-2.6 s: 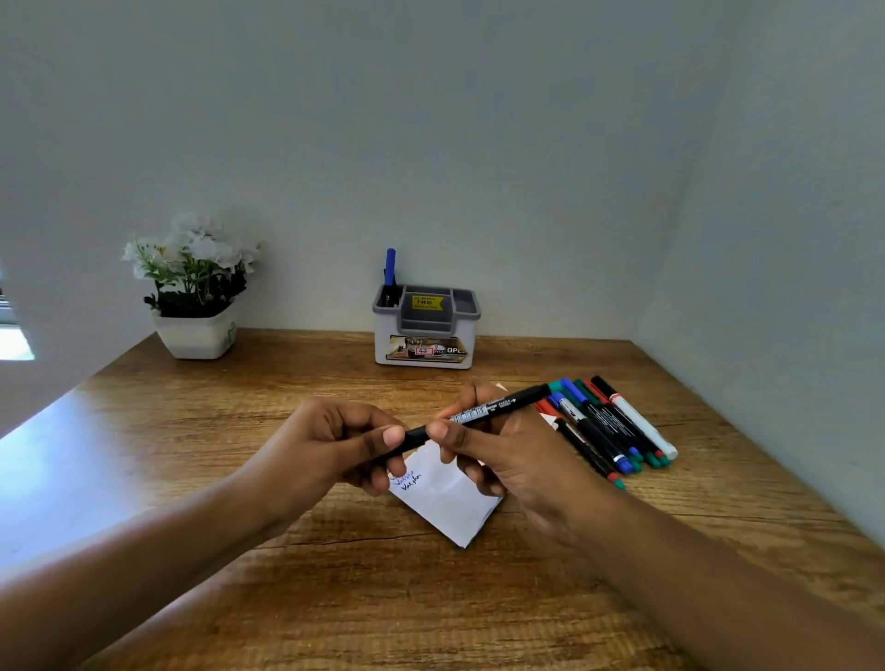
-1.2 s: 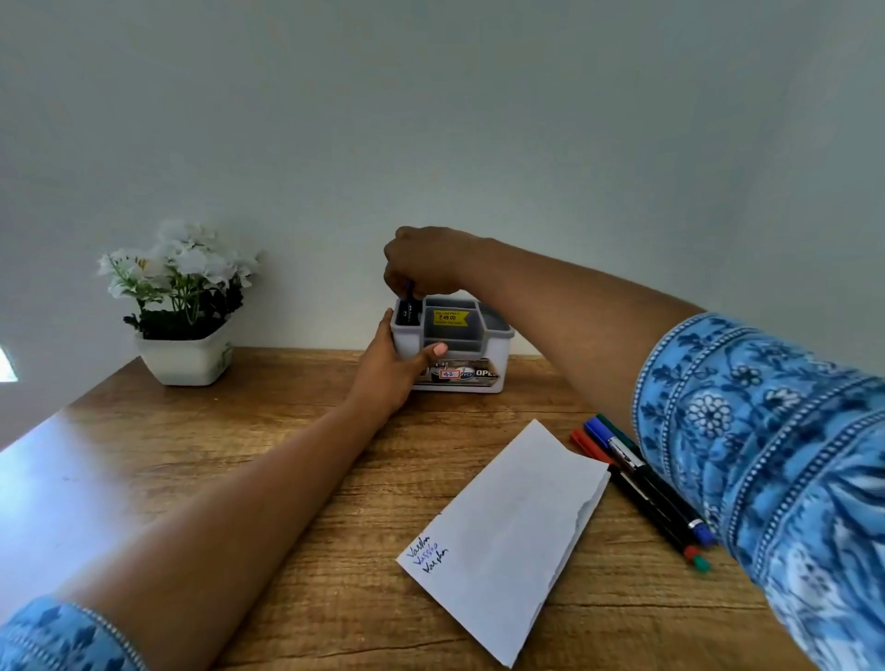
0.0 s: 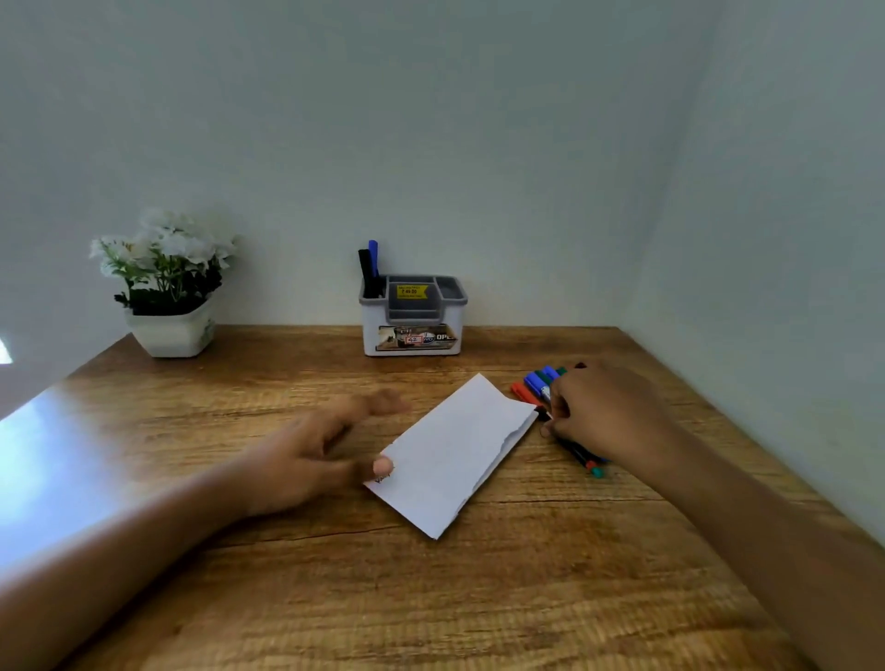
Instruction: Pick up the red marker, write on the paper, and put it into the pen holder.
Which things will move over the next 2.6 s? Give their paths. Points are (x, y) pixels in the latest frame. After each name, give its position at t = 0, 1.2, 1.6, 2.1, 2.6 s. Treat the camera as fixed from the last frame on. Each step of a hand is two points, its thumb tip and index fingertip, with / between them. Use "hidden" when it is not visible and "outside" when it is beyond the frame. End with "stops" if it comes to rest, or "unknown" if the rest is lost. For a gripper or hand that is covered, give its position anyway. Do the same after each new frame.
red marker with black barrel: (559, 430) (457, 409) (456, 422) (458, 419) (446, 422)
red marker cap: (526, 396) (408, 415) (409, 424) (411, 421) (400, 433)
left hand: (402, 465)/(419, 397) (408, 420)/(427, 411) (405, 432)/(413, 424) (403, 430)/(408, 421) (380, 449)/(393, 460)
right hand: (537, 415)/(552, 405) (468, 415)/(464, 405) (444, 426)/(439, 420) (439, 421)/(433, 415) (438, 426)/(432, 418)

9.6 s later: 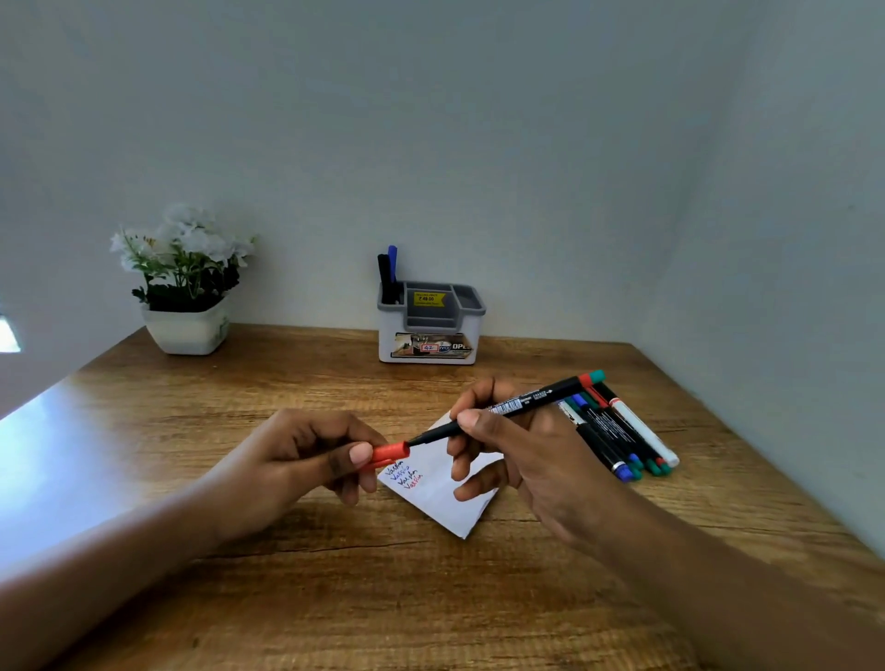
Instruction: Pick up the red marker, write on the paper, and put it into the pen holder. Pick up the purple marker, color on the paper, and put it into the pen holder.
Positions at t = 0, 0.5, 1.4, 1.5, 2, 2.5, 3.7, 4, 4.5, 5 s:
red marker with black barrel: (506, 408) (501, 405) (499, 389) (534, 328) (417, 266) (404, 273) (401, 281) stops
thick blue-purple marker: (599, 443) (599, 443) (599, 443) (599, 443) (599, 443) (599, 443) (587, 433) (584, 431) (528, 383) (523, 366)
red marker cap: (383, 455) (380, 456) (429, 406) (478, 370) hidden hidden (403, 268) stops
blue-purple marker cap: (551, 398) (551, 398) (551, 398) (551, 398) (551, 398) (551, 398) (552, 398) (553, 398) (473, 366) (458, 388)
left hand: (382, 444)/(398, 453) (384, 454)/(391, 473) (413, 405)/(419, 390) (393, 376)/(391, 350) (416, 335)/(385, 304) (408, 337)/(385, 305) (407, 355)/(379, 321) (405, 389)/(386, 354) (458, 387)/(467, 329) (467, 392)/(473, 384)
right hand: (455, 414)/(451, 418) (460, 412)/(461, 415) (451, 402)/(445, 392) (492, 336)/(482, 340) (442, 244)/(446, 254) (403, 256)/(407, 241) (558, 407)/(567, 404) (571, 428)/(591, 422) (535, 399)/(546, 390) (534, 375)/(549, 336)

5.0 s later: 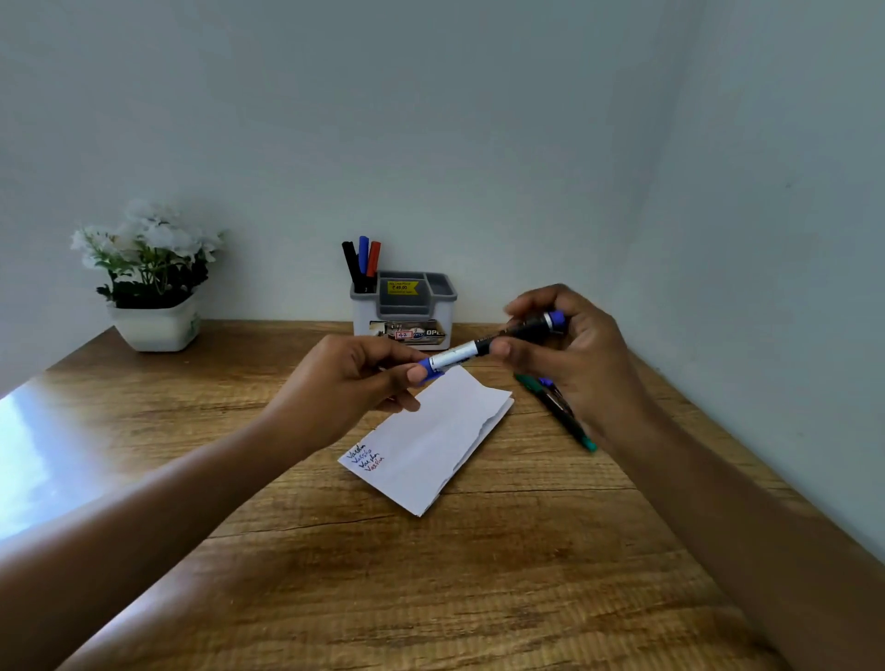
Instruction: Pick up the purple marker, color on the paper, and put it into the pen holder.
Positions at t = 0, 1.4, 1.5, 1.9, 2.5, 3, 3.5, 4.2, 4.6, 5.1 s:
thick blue-purple marker: (484, 346) (462, 398) (454, 402) (463, 436) (463, 441) (470, 429) stops
blue-purple marker cap: (423, 369) (354, 493) (352, 503) (355, 519) (351, 528) (349, 527) stops
left hand: (429, 371)/(435, 364) (352, 499)/(375, 475) (348, 507)/(371, 484) (333, 530)/(348, 517) (329, 533)/(347, 521) (330, 536)/(346, 524) (330, 532)/(351, 519) (335, 525)/(351, 520) (339, 523)/(355, 515) (342, 526)/(360, 509)
right hand: (489, 351)/(504, 314) (401, 421)/(401, 413) (389, 426)/(393, 418) (391, 465)/(392, 462) (388, 473)/(389, 472) (396, 464)/(397, 461) (391, 465)/(394, 463) (394, 459)/(399, 460) (393, 456)/(399, 457) (394, 451)/(397, 454)

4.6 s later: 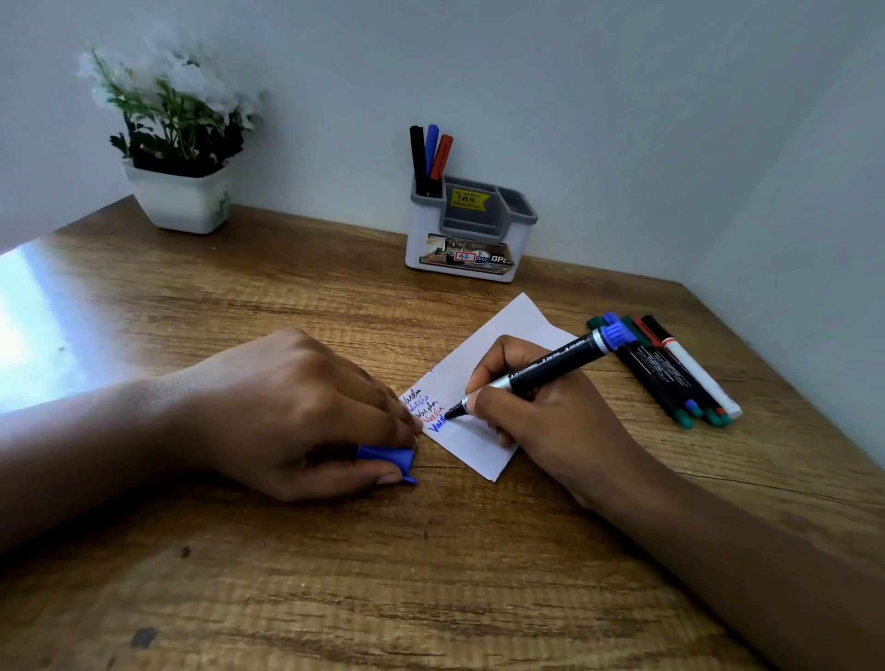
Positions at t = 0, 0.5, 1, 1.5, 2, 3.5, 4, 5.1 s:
thick blue-purple marker: (535, 374) (535, 373) (531, 397) (607, 347) (612, 328) (673, 261) (543, 115) (439, 140)
blue-purple marker cap: (389, 462) (389, 461) (389, 459) (394, 439) (416, 367) (531, 302) hidden hidden
left hand: (392, 466)/(407, 458) (399, 473)/(416, 453) (399, 472)/(417, 452) (412, 439)/(430, 419) (422, 382)/(440, 351) (469, 270)/(465, 243) (470, 235)/(410, 181) (464, 234)/(420, 181)
right hand: (460, 396)/(467, 399) (461, 391)/(466, 396) (456, 414)/(467, 407) (506, 349)/(510, 348) (511, 338)/(490, 340) (580, 253)/(549, 274) (541, 139)/(541, 170) (432, 139)/(426, 105)

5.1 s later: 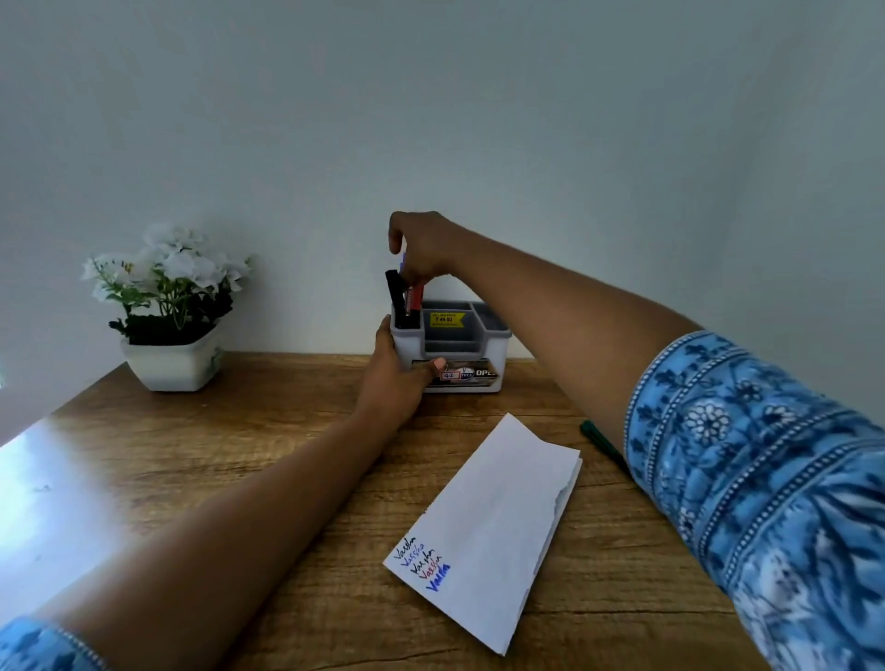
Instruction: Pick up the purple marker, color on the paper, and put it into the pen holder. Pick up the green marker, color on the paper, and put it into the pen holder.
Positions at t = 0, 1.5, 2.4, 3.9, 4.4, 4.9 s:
thick blue-purple marker: (407, 284) (409, 315) stops
green marker with black barrel: (615, 457) (615, 457) (525, 449) (520, 471) (547, 427) (566, 445)
green marker cap: (596, 437) (596, 437) (458, 442) (455, 475) (412, 520) (410, 596)
left hand: (444, 357)/(398, 312) (449, 608)/(476, 508) (451, 490)/(471, 442) (469, 521)/(471, 505) (425, 559)/(443, 510) (387, 612)/(413, 588)
right hand: (403, 277)/(395, 249) (633, 455)/(659, 456) (542, 477)/(551, 464) (502, 510)/(500, 496) (566, 456)/(557, 433) (499, 474)/(497, 478)

